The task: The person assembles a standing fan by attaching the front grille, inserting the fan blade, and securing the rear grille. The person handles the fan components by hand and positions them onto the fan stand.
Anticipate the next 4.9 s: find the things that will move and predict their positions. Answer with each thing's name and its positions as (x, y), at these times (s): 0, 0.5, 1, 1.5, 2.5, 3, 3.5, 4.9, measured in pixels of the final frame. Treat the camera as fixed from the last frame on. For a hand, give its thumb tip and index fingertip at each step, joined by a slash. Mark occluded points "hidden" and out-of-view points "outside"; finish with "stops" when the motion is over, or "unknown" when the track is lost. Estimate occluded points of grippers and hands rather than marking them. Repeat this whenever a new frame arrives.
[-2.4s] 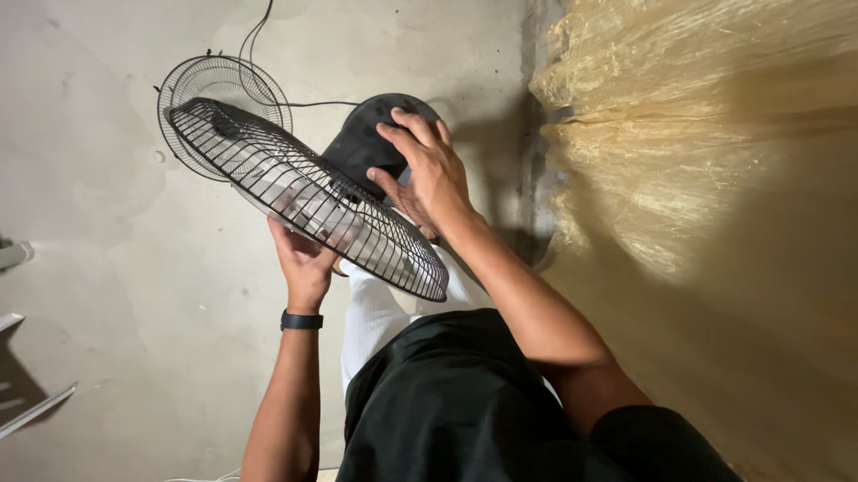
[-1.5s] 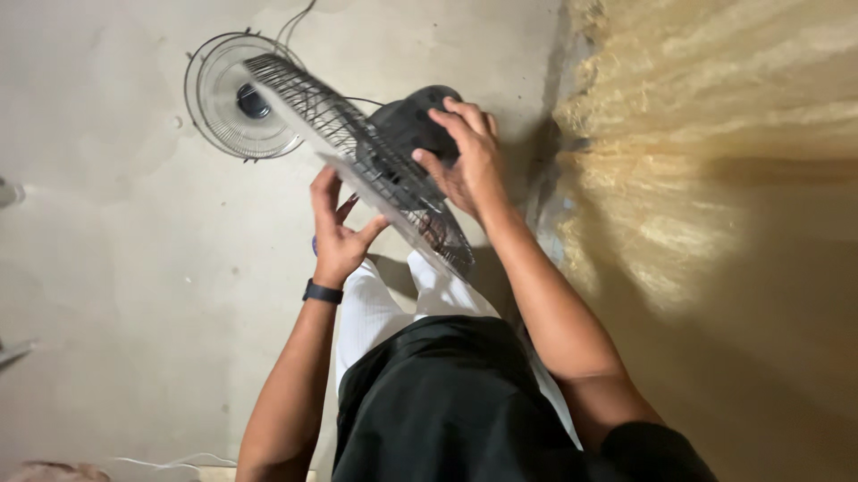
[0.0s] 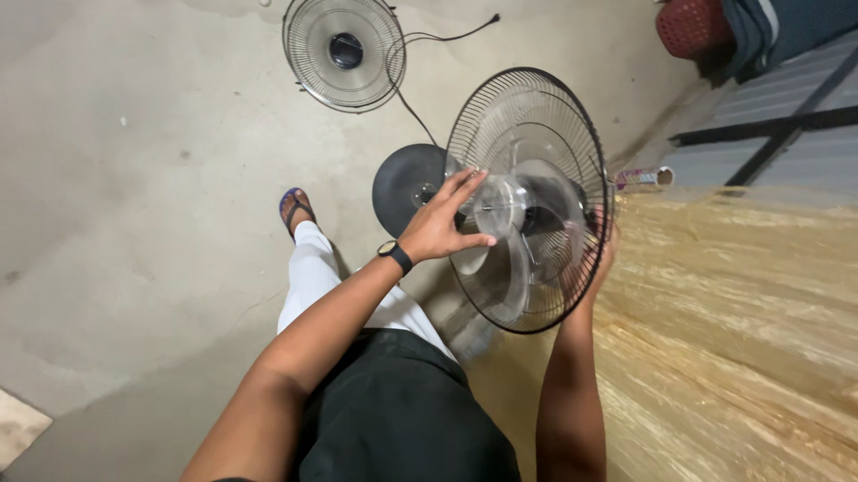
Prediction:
black standing fan with rear grille: (536, 208) (479, 293) stops
small clear blade cap: (264, 3) (264, 3) (264, 3) (264, 3) hidden hidden hidden (219, 92)
left hand: (490, 246)/(481, 172) (304, 229)/(292, 225) (208, 234)/(199, 239) (117, 162)/(109, 166) (209, 31)/(208, 35) (240, 36)/(231, 28) (261, 15)/(253, 15) (204, 43)/(189, 25)
right hand: (582, 223)/(590, 216) (503, 294)/(505, 294) (400, 256)/(398, 265) (279, 174)/(282, 177) (207, 112)/(218, 118) (217, 102)/(224, 111) (217, 89)/(224, 96) (230, 80)/(222, 85)

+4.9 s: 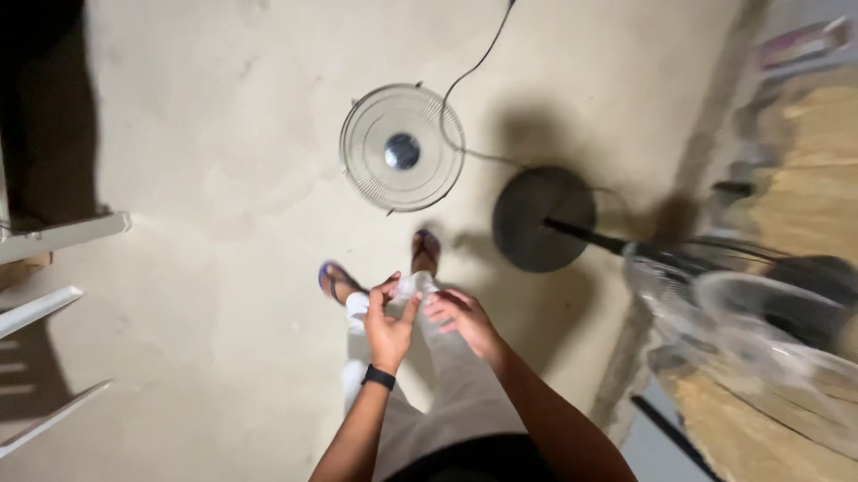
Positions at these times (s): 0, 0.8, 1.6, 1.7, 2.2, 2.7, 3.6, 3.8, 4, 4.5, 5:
black standing fan with rear grille: (724, 281) (724, 281) (724, 281) (792, 430) (771, 411) (757, 337) (776, 358) (779, 360) (788, 364) (785, 360) (777, 350)
clear plastic fan blade: (757, 335) (757, 335) (733, 353) (717, 362) (671, 300) stops
small clear blade cap: (408, 285) (475, 420) (580, 435) (584, 436) (596, 401) (609, 325) (637, 306) (640, 311) (639, 309) (642, 310) (649, 319)
left hand: (417, 295)/(398, 286) outside outside outside (599, 442)/(627, 446) (626, 360)/(626, 343) (662, 342)/(649, 335) (663, 339)/(653, 337) (658, 335)/(653, 331) (674, 350)/(656, 338) (685, 363)/(675, 347)
right hand: (441, 301)/(432, 304) (498, 463)/(490, 453) outside outside outside (787, 269)/(797, 234) (793, 286)/(806, 254) (794, 289)/(803, 256) (798, 293)/(804, 262) (796, 289)/(803, 262) (787, 280)/(802, 255)

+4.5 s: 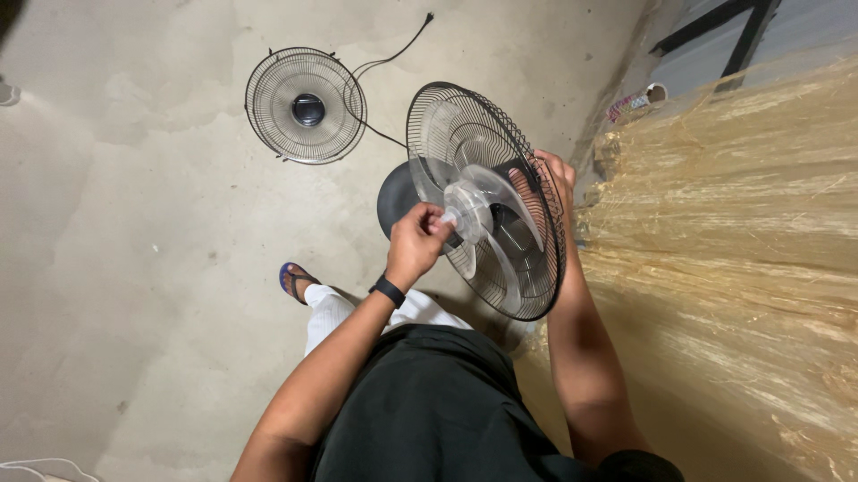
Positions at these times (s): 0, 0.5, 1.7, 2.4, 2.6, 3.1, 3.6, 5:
right hand: (513, 175)/(522, 164) (514, 175)/(524, 162) (515, 173)/(525, 160) (513, 171)/(520, 161) (513, 170)/(521, 160) (514, 169)/(525, 157) (548, 182)/(554, 170) (529, 186)/(551, 162)

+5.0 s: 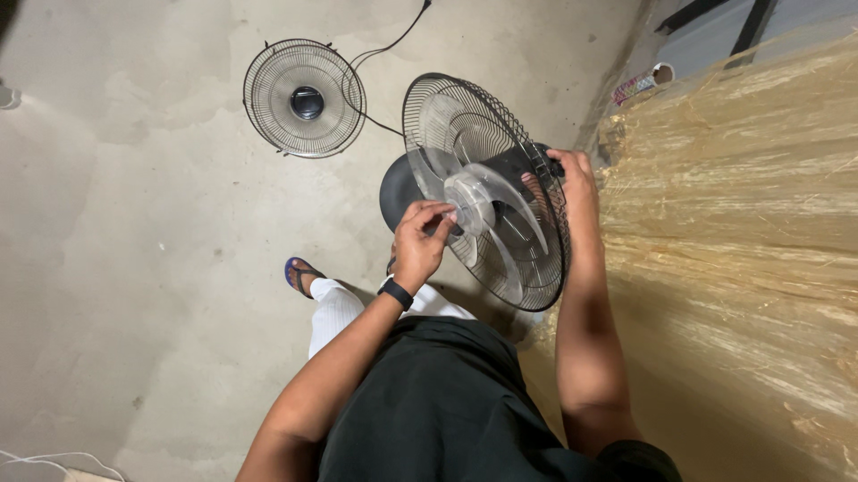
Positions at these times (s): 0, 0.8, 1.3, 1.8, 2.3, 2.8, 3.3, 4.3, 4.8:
left hand: (452, 219)/(448, 205) (450, 219)/(442, 204) (452, 225)/(448, 207) (446, 210)/(448, 215) (440, 201)/(440, 216) (444, 212)/(443, 218) (432, 198)/(442, 234) (442, 209)/(429, 204) (438, 206)/(432, 207)

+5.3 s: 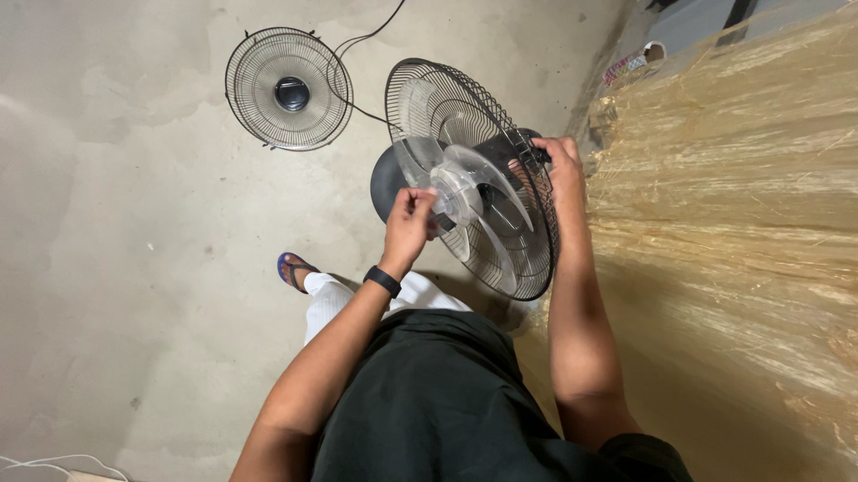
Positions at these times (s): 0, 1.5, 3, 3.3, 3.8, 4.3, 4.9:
left hand: (432, 197)/(427, 198) (437, 204)/(429, 196) (438, 200)/(431, 210) stops

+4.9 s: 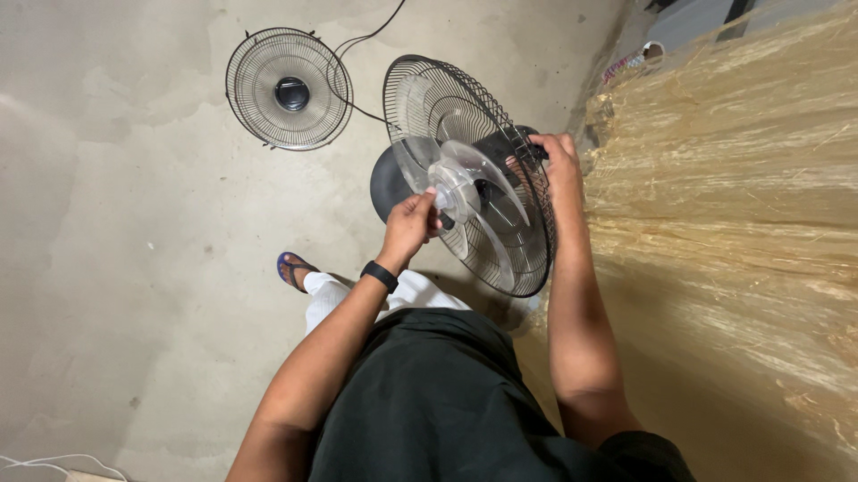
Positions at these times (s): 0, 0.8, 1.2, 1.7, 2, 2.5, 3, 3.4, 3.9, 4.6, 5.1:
left hand: (432, 191)/(434, 211) (440, 196)/(436, 210) (441, 196)/(437, 210) (449, 204)/(434, 200) (449, 205)/(434, 202) (445, 204)/(433, 202) (442, 197)/(433, 213) (439, 194)/(442, 217) stops
right hand: (521, 162)/(532, 135) (514, 160)/(531, 136) (554, 166)/(559, 154) (502, 225)/(520, 209) (497, 231)/(520, 238) (500, 232)/(514, 239) (499, 232)/(514, 242) (498, 232)/(512, 240) stops

